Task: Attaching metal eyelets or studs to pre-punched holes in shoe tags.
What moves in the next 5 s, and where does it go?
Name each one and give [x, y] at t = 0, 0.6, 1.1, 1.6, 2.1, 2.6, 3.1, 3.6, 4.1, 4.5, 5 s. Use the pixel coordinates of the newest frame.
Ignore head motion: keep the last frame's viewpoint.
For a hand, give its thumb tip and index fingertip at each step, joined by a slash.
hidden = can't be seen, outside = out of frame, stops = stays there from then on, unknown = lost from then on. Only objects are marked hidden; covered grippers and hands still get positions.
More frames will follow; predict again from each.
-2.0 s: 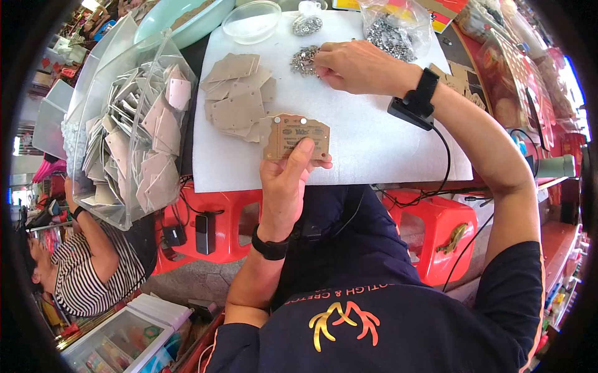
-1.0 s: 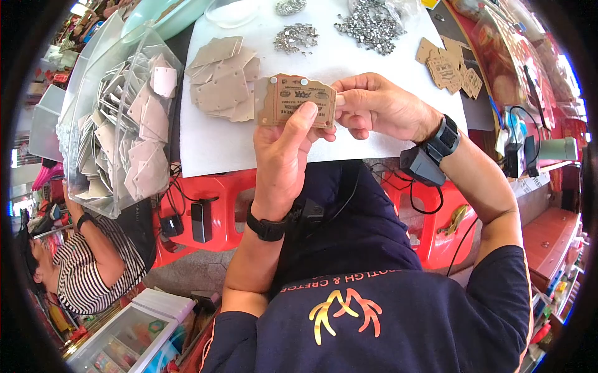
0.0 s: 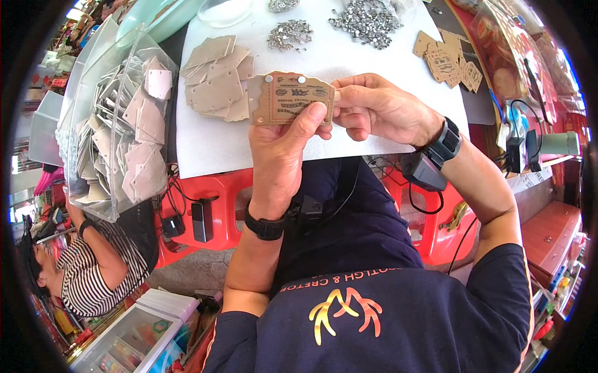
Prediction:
brown printed shoe tag with studs: [291, 99] [286, 98] [286, 96] [283, 99] [283, 99] [286, 98] [283, 98] [284, 98] [288, 95] [287, 94] [278, 98]
left hand: [317, 107]/[307, 83] [308, 104]/[303, 85] [298, 102]/[303, 89] [282, 106]/[296, 94] [295, 108]/[300, 90] [303, 108]/[301, 87] [297, 103]/[302, 88] [307, 104]/[312, 92] [316, 101]/[310, 82] [315, 101]/[306, 81] [304, 104]/[309, 93]
right hand: [337, 91]/[332, 107] [328, 88]/[320, 102] [327, 90]/[320, 105] [320, 98]/[313, 110] [325, 95]/[318, 107] [328, 91]/[323, 110] [326, 92]/[323, 111] [330, 90]/[329, 108] [334, 87]/[326, 102] [330, 88]/[329, 90] [391, 27]/[380, 38]

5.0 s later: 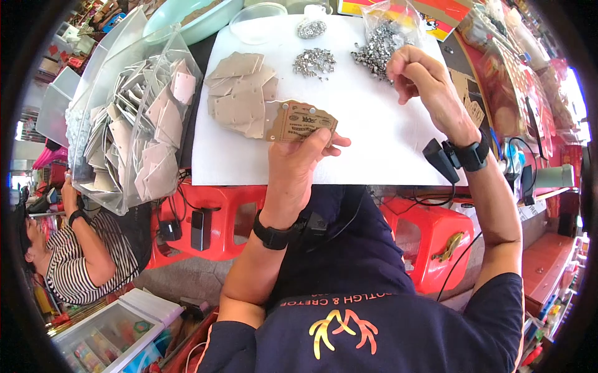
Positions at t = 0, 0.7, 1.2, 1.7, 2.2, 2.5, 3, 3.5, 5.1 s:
left hand: [323, 131]/[328, 121] [318, 131]/[326, 121] [319, 131]/[325, 122] [318, 130]/[326, 123] [317, 131]/[325, 123] [314, 128]/[322, 120] [312, 126]/[320, 119] [310, 125]/[319, 120] [315, 128]/[322, 120]
right hand: [408, 67]/[397, 77] [325, 75]/[326, 71] [325, 73]/[326, 73] [319, 78]/[327, 75] [325, 72]/[329, 73] [360, 116]/[362, 112] [364, 117]/[368, 113] [383, 91]/[371, 96] [337, 58]/[338, 55]

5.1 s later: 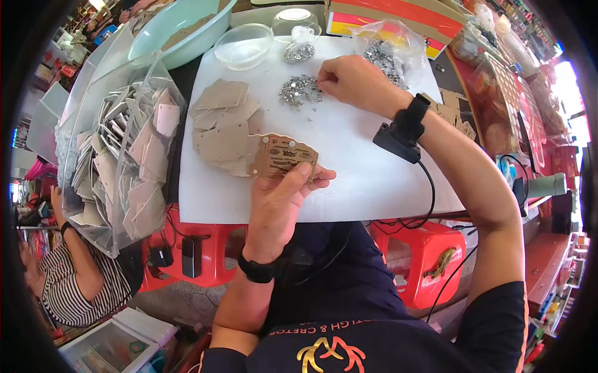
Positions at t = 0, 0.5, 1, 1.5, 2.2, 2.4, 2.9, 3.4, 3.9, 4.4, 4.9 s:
right hand: [326, 85]/[327, 81] [302, 78]/[305, 75] [300, 80]/[299, 79] [304, 76]/[303, 74] [318, 77]/[310, 82] [324, 85]/[316, 87] [332, 96]/[322, 99] [319, 114]/[318, 112] [310, 125]/[311, 122] [355, 146]/[360, 143] [356, 151]/[361, 147]

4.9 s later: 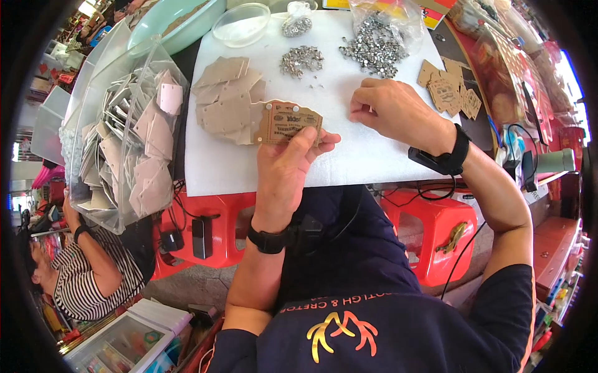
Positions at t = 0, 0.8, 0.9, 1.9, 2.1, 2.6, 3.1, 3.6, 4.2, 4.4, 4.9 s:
brown printed shoe tag with studs: [287, 123] [295, 113] [296, 114] [301, 121] [302, 121] [311, 120] [451, 132] [464, 135] [462, 137] [464, 136] [469, 134]
left hand: [306, 130]/[317, 124] [320, 117]/[317, 100] [320, 117]/[316, 99] [328, 119]/[321, 102] [328, 123]/[328, 109] [334, 125]/[337, 111] [326, 132]/[327, 121] stops
right hand: [360, 115]/[364, 111] [346, 122]/[348, 116] [345, 122]/[347, 116] [342, 121]/[340, 111] [344, 122]/[342, 119] [351, 123]/[345, 129] [474, 134]/[469, 140] [478, 137]/[482, 142] [477, 137]/[480, 140] [479, 139]/[480, 142] [482, 149]/[480, 134]

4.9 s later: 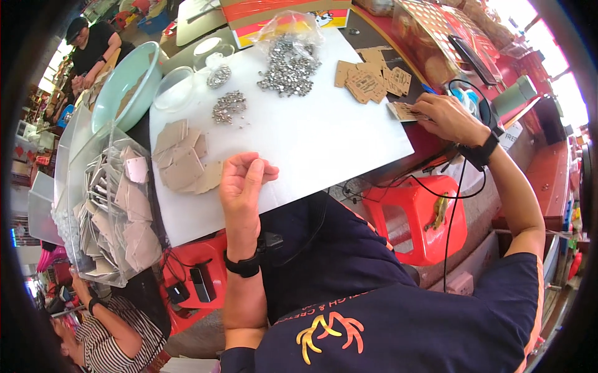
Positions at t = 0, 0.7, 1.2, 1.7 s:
bunch of brown printed tags: [363, 82] [363, 82] [355, 79] [356, 96]
right hand: [423, 119]/[416, 106] outside [367, 98]/[367, 75] [370, 100]/[370, 104]

